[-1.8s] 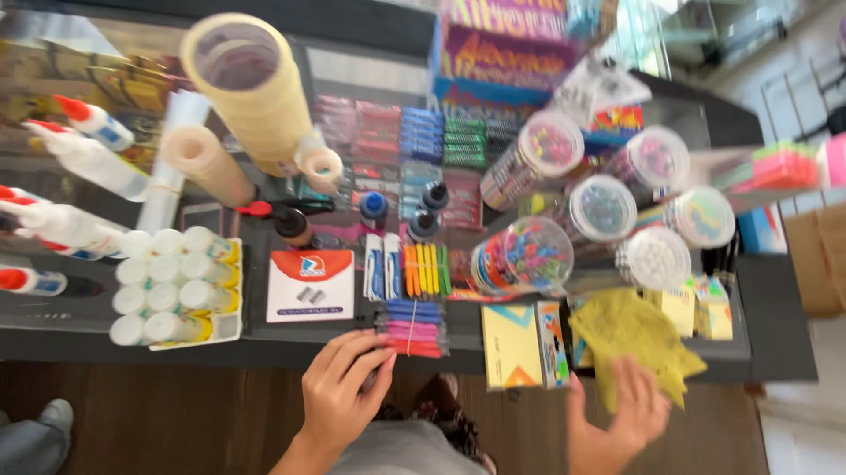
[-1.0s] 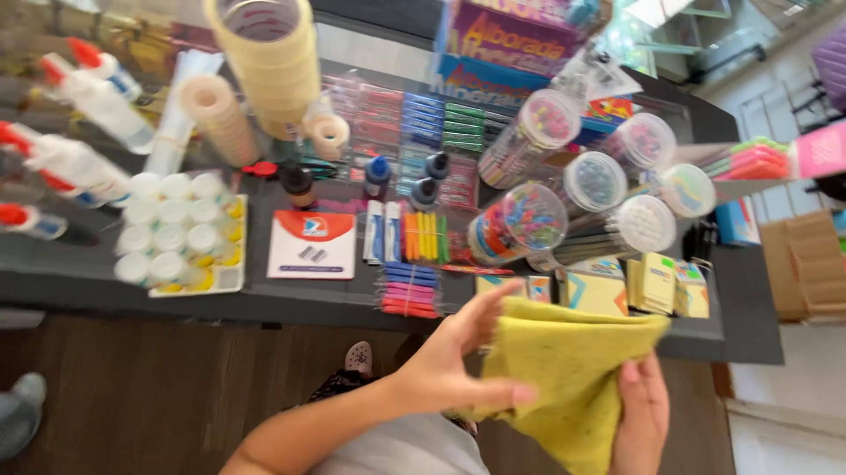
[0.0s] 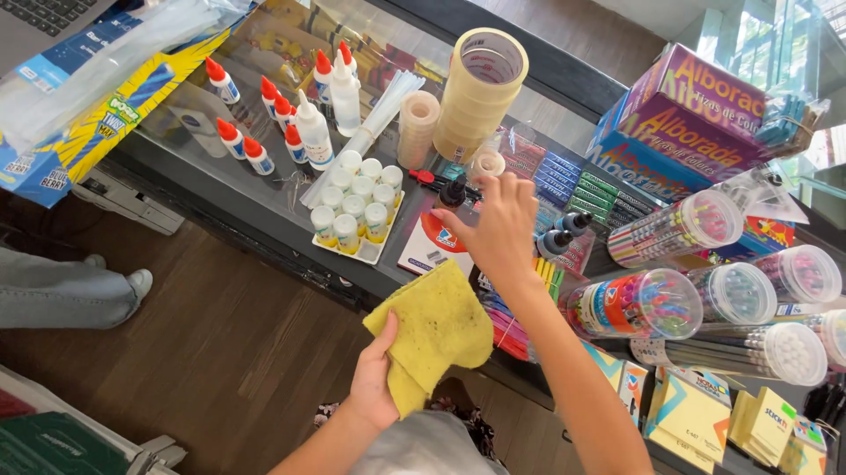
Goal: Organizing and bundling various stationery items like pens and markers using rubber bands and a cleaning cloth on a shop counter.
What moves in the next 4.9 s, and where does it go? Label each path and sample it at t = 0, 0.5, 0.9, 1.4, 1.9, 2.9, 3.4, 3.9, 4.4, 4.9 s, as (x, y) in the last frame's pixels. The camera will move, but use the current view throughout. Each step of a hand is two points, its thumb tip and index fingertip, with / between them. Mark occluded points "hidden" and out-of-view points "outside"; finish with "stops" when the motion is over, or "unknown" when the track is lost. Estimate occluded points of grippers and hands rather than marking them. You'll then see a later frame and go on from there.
yellow cleaning cloth: (434, 330) (431, 318) (449, 324) (414, 317) (320, 363) (604, 370) (652, 416) (684, 447) (691, 425) (705, 426)
brown ink bottle with black cap: (452, 195) (534, 309) (514, 346) (542, 279) (468, 196) (455, 207) stops
bundle of blue and brown packets: (791, 121) (791, 121) (791, 121) (791, 121) (791, 121) (791, 121) (809, 148) (798, 80) (664, 349) (632, 420)
pale rubber band: hidden hidden hidden hidden hidden hidden hidden hidden (651, 364) (613, 419)
left hand: (393, 314)/(427, 306) (381, 316)/(425, 297) (411, 334)/(455, 309) (367, 333)/(404, 295) (261, 451)/(300, 387) (636, 344)/(673, 275) (808, 169)/(783, 103) (821, 106)/(764, 67) (680, 390)/(665, 337) (629, 437)/(642, 434)
right hand: (436, 212)/(478, 180) (505, 323)/(560, 277) (487, 339)/(515, 311) (524, 288)/(561, 239) (448, 212)/(497, 150) (601, 392)/(597, 346) unknown

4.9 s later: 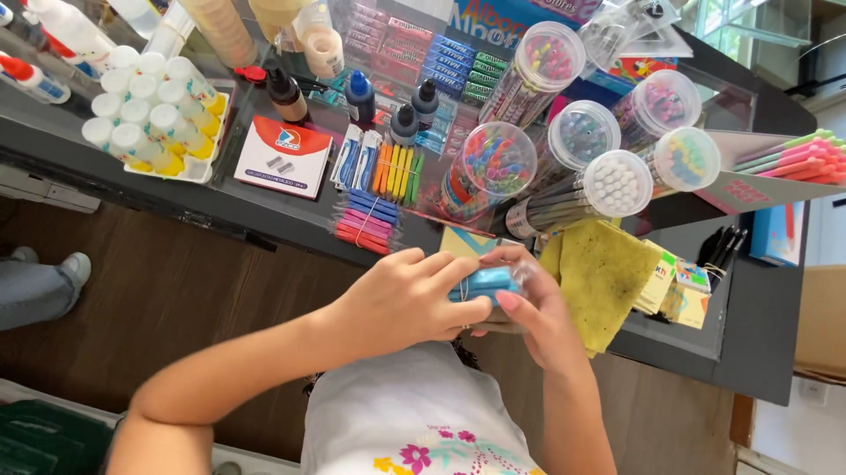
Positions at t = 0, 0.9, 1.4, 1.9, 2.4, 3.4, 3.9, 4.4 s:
bundle of blue and brown packets: (486, 288) (466, 256) (449, 242) (442, 200) (448, 223) (474, 272) (461, 294) (454, 299)
pale rubber band: (464, 289) (467, 252) (452, 238) (446, 198) (448, 223) (469, 292) (449, 303) (451, 291)
left hand: (471, 301)/(484, 296) (416, 272)/(413, 265) (346, 250)/(350, 263) (390, 235)/(377, 221) (418, 221)/(408, 220) (452, 307)/(442, 292) (454, 289)/(426, 270) (434, 301)/(427, 262)
right hand: (501, 292)/(491, 252) (497, 262)/(466, 234) (482, 257)/(462, 216) (481, 219)/(466, 180) (482, 253)/(480, 213) (438, 293)/(441, 246) (424, 327)/(437, 316) (423, 324)/(425, 305)

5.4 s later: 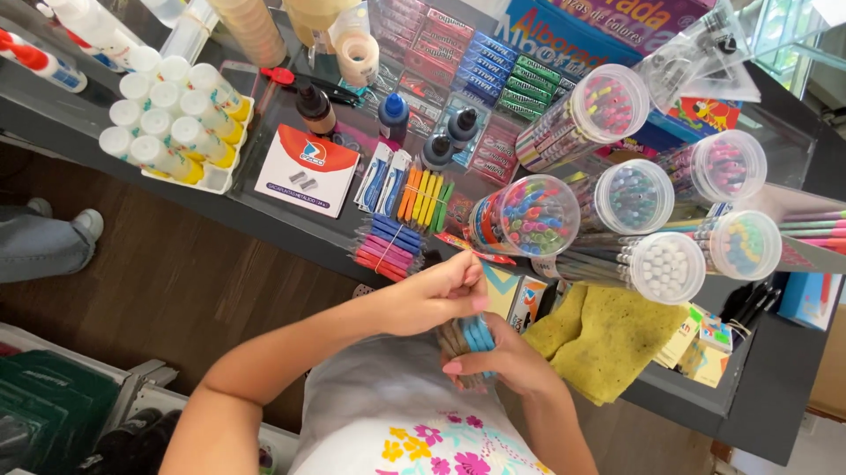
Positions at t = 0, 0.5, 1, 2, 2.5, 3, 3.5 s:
yellow cleaning cloth: (605, 336) (605, 336) (605, 336) (605, 336) (591, 330) (586, 375) (488, 331)
bundle of blue and brown packets: (467, 347) (502, 344) (499, 322) (488, 284) stops
brown packet in clear wrap: hidden hidden hidden (455, 310) (458, 327) (515, 371) (439, 383)
left hand: (472, 290)/(464, 286) (448, 256)/(455, 247) (476, 374)/(483, 274) (462, 313)/(477, 297) (467, 316)/(483, 312) (502, 369)/(538, 338) (366, 371)/(488, 326)
right hand: (442, 377)/(437, 354) (471, 346)/(467, 306) (474, 321)/(474, 302) (491, 283)/(525, 259) (626, 337)/(656, 351) (537, 403)/(555, 380) (437, 406)/(487, 369)

